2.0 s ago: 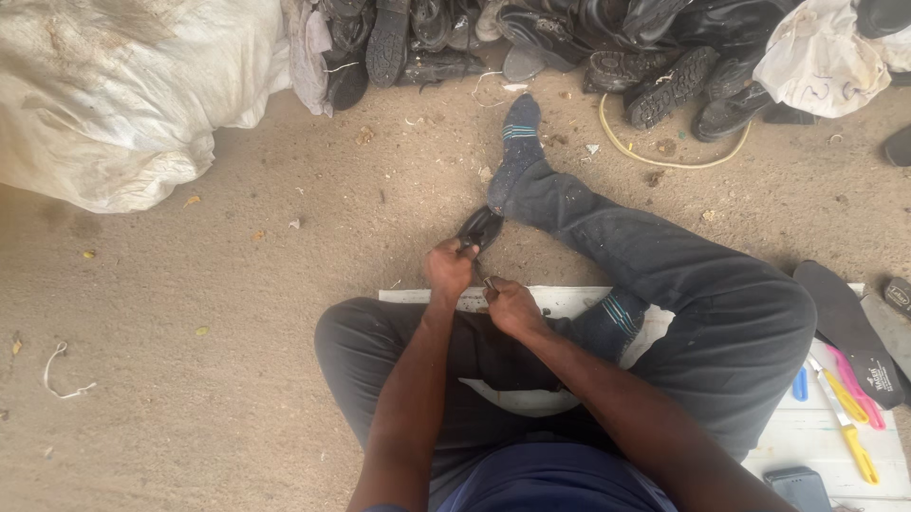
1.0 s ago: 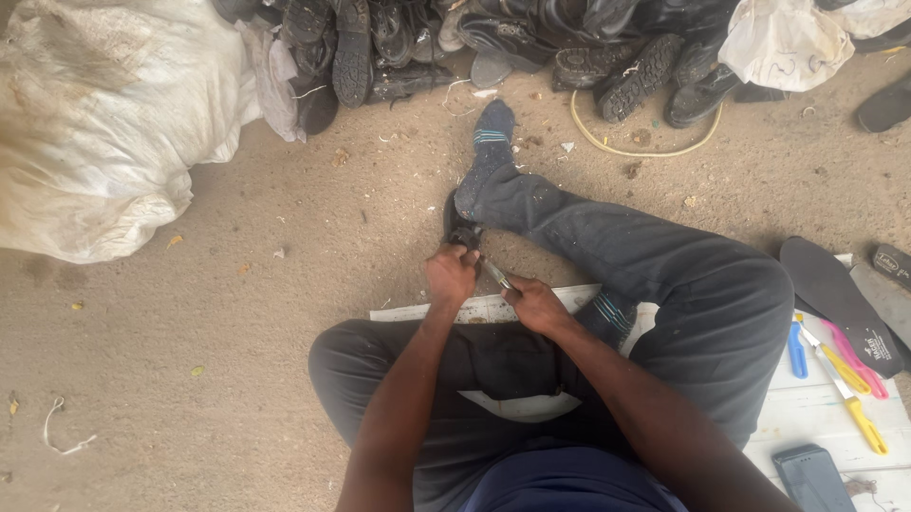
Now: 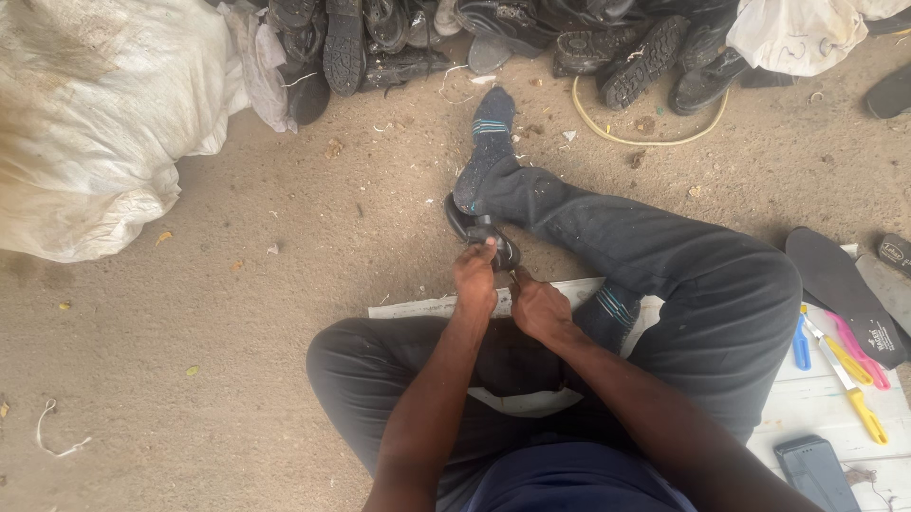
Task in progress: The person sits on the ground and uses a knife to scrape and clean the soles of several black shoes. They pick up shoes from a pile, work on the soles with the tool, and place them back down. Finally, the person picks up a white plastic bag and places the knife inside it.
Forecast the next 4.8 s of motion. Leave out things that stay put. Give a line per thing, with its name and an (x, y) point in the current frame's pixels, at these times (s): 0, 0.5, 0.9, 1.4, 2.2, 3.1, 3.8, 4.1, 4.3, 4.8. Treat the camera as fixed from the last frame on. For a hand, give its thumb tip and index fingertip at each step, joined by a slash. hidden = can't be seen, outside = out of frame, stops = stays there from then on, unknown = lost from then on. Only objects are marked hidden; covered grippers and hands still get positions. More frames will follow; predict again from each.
knife with steel blade: (514, 276) (510, 274) (520, 276) (510, 252) (498, 271) (494, 273) (491, 255) (490, 253) (496, 256) (496, 265)
small black strap shoe: (481, 235) (489, 233) (489, 231) (467, 243) (468, 235) (467, 238) (454, 210) stops
left hand: (490, 237)/(493, 243) (488, 227)/(489, 226) (492, 257)/(489, 255) (492, 237)/(484, 234) (477, 224)/(474, 219) (460, 267)/(451, 256) (463, 233)/(461, 228) (465, 232)/(466, 230) (476, 239)/(475, 232) (472, 231)/(472, 229)
right hand: (515, 292)/(520, 276) (505, 279)/(507, 266) (523, 289)/(524, 276) (517, 269)/(518, 257) (504, 286)/(504, 269) (503, 289)/(502, 278) (503, 269)/(502, 267) (496, 265)/(496, 257) (505, 270)/(507, 268) (505, 275)/(507, 282)

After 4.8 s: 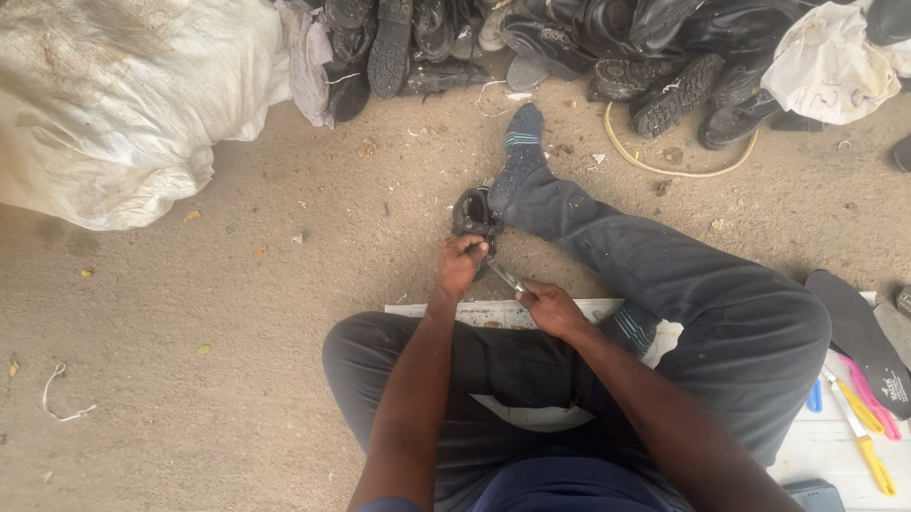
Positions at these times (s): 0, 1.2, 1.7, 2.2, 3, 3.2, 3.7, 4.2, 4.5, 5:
knife with steel blade: (510, 280) (511, 310) (522, 294) (486, 244) (497, 278) (517, 310) (520, 271) (508, 268) (495, 264) (488, 272)
small black strap shoe: (475, 222) (488, 241) (475, 238) (454, 237) (447, 256) (428, 274) (455, 240) (451, 239) (445, 238) (364, 242)
left hand: (489, 244)/(489, 243) (486, 244)/(487, 241) (487, 241)/(480, 238) (472, 243)/(464, 243) (471, 265)/(465, 276) (439, 268)/(436, 270) (479, 251)/(467, 250) (471, 247)/(456, 246) (497, 260)/(464, 236) (389, 246)/(387, 258)
right hand: (517, 292)/(519, 299) (505, 334)/(507, 335) (524, 319)/(532, 312) (499, 265)/(500, 250) (518, 291)/(506, 281) (547, 318)/(536, 311) (533, 287)/(530, 272) (529, 287)/(522, 273) (513, 285)/(507, 269) (499, 289)/(496, 267)

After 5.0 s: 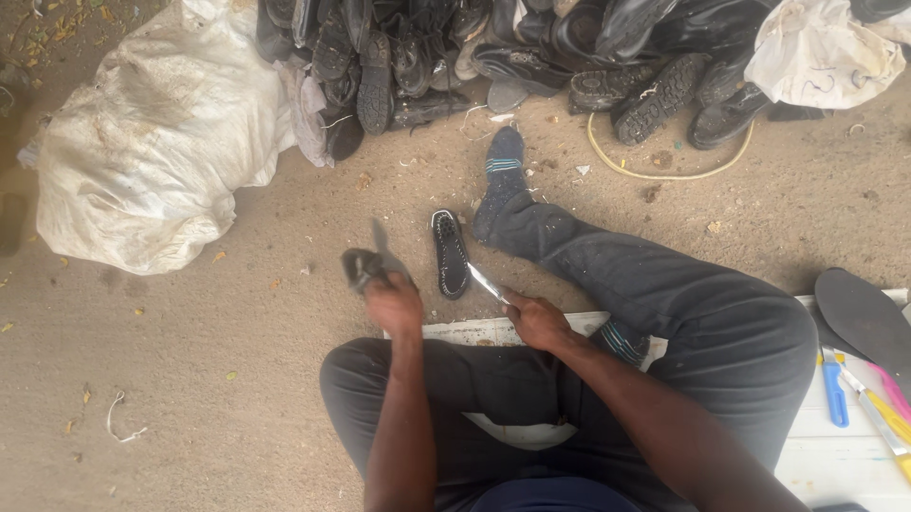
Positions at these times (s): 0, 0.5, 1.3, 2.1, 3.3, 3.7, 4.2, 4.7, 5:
knife with steel blade: (492, 287) (475, 300) (506, 267) (489, 330) (518, 264) (503, 262) (503, 266) (504, 272) (497, 278)
small black strap shoe: (370, 266) (893, 44) hidden hidden hidden hidden hidden hidden hidden
black sole with white stitching: (450, 253) (450, 253) (429, 246) hidden hidden hidden hidden hidden hidden
small black lace-up shoe: (430, 108) (430, 108) (430, 108) (429, 117) (478, 234) (479, 232) (479, 235) stops
left hand: (393, 268)/(394, 280) (863, 237)/(801, 101) (420, 253)/(421, 263) (444, 125)/(433, 100) (467, 267)/(471, 242) (474, 265)/(472, 239) (475, 265)/(474, 242) (467, 262)/(465, 245) (469, 258)/(463, 241)
right hand: (503, 304)/(501, 282) (498, 322)/(490, 299) (515, 293)/(519, 269) (510, 357)/(508, 330) (531, 292)/(536, 272) (515, 282)/(513, 254) (518, 288)/(520, 265) (508, 283)/(507, 273) (518, 295)/(511, 294)

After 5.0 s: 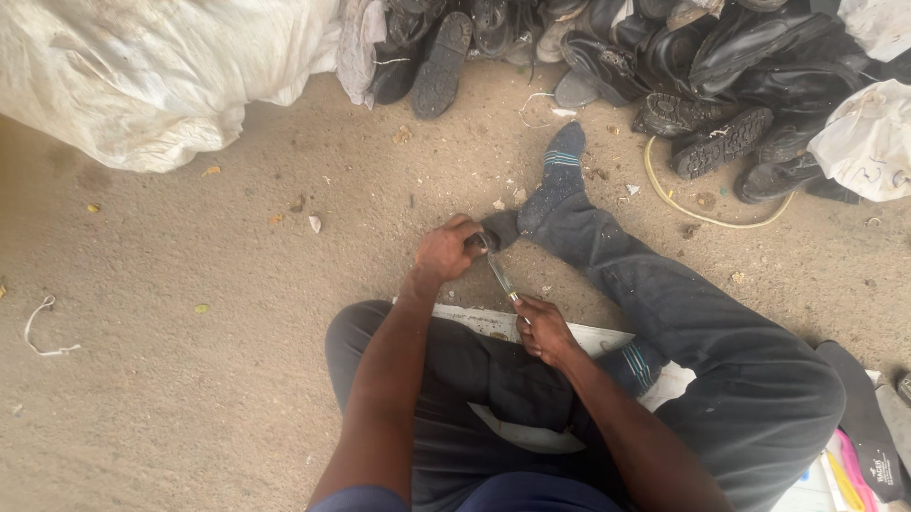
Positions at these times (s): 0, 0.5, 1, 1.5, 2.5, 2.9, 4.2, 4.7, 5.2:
knife with steel blade: (503, 277) (496, 274) (487, 273) (505, 284) (473, 304) (476, 323) (538, 331) (534, 323) (524, 314)
small black lace-up shoe: (494, 232) (493, 230) (486, 221) (501, 237) (492, 241) (491, 245) (514, 266) stops
left hand: (482, 252)/(480, 233) (481, 251)/(480, 233) (478, 245)/(475, 231) (496, 257)/(492, 243) (489, 254)/(481, 238) (480, 274)/(468, 251) (526, 293)/(523, 288) (532, 279)/(533, 274) (534, 267)/(533, 266)
right hand: (521, 299)/(510, 295) (505, 295)/(494, 290) (496, 291)/(486, 286) (511, 300)/(507, 294) (477, 323)/(478, 322) (482, 340)/(483, 339) (541, 353)/(543, 342) (533, 341)/(542, 326) (524, 319)/(529, 304)

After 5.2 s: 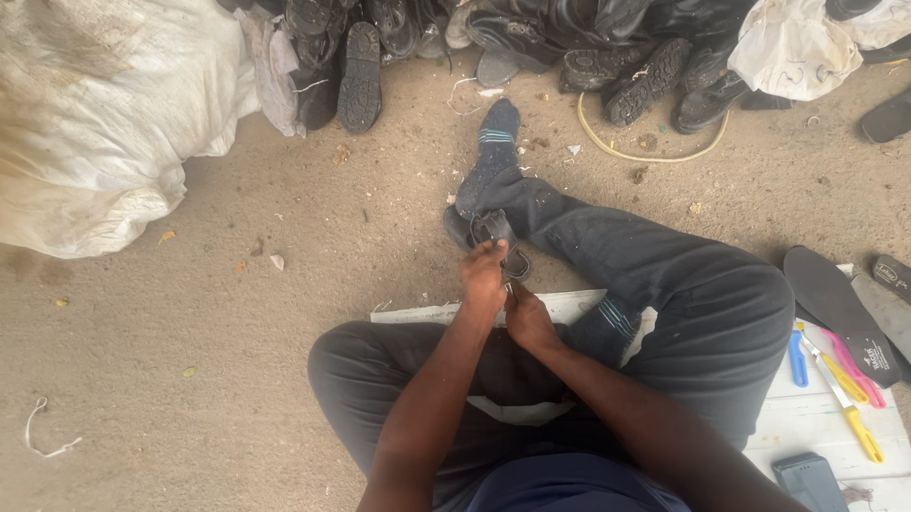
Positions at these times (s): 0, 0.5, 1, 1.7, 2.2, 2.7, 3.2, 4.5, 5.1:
knife with steel blade: (508, 289) (518, 286) (505, 262) (492, 285) (495, 300) (511, 294) (513, 280) (501, 326) (524, 270)
small black lace-up shoe: (488, 239) (484, 238) (469, 246) (469, 247) (447, 241) (471, 233) (466, 226) (461, 240) (450, 248)
left hand: (505, 240)/(504, 240) (491, 271)/(490, 264) (489, 247)/(487, 240) (478, 241)/(471, 239) (449, 230)/(450, 233) (490, 275)/(475, 251) (482, 243)/(477, 240) (465, 240)/(462, 238) (472, 266)/(437, 251)
right hand: (509, 293)/(512, 278) (517, 291)/(518, 279) (510, 277)/(508, 269) (499, 304)/(501, 295) (507, 317)/(508, 308) (520, 305)/(518, 299) (530, 295)/(528, 296) (497, 351)/(500, 338) (541, 298)/(542, 274)

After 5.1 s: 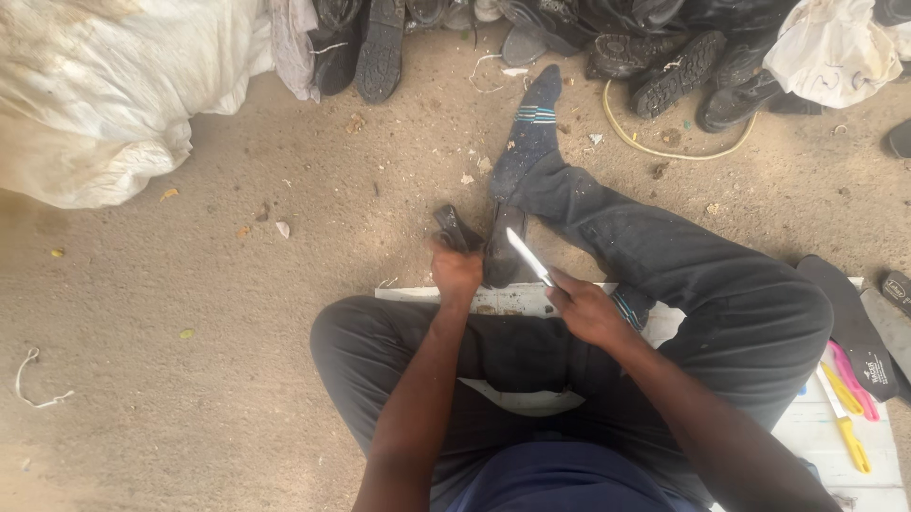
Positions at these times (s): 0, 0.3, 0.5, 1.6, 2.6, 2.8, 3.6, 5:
knife with steel blade: (532, 260) (504, 252) (506, 274) (532, 281) (493, 274) (487, 266) (529, 241) (520, 246)
small black lace-up shoe: (458, 232) (461, 234) (458, 239) (492, 225) outside hidden hidden hidden
worn dark shoe sole: (507, 242) (507, 233) (504, 237) (520, 242) (520, 242) (520, 242) outside hidden
black shoe with treaded sole: (380, 51) (380, 51) (380, 51) (380, 51) (380, 51) (380, 51) (380, 51) (443, 200)
left hand: (479, 252)/(445, 234) (475, 257)/(451, 241) (468, 256)/(447, 246) (523, 280)/(476, 225) (876, 292)/(863, 125) (659, 198)/(633, 152) (78, 37)/(103, 27) (426, 210)/(431, 185)
right hand: (547, 290)/(549, 266) (503, 263)/(506, 246) (510, 284)/(511, 267) (544, 302)/(540, 280) (512, 299)/(509, 280) (512, 298)/(508, 282) (542, 275)/(543, 256) (532, 273)/(533, 255)

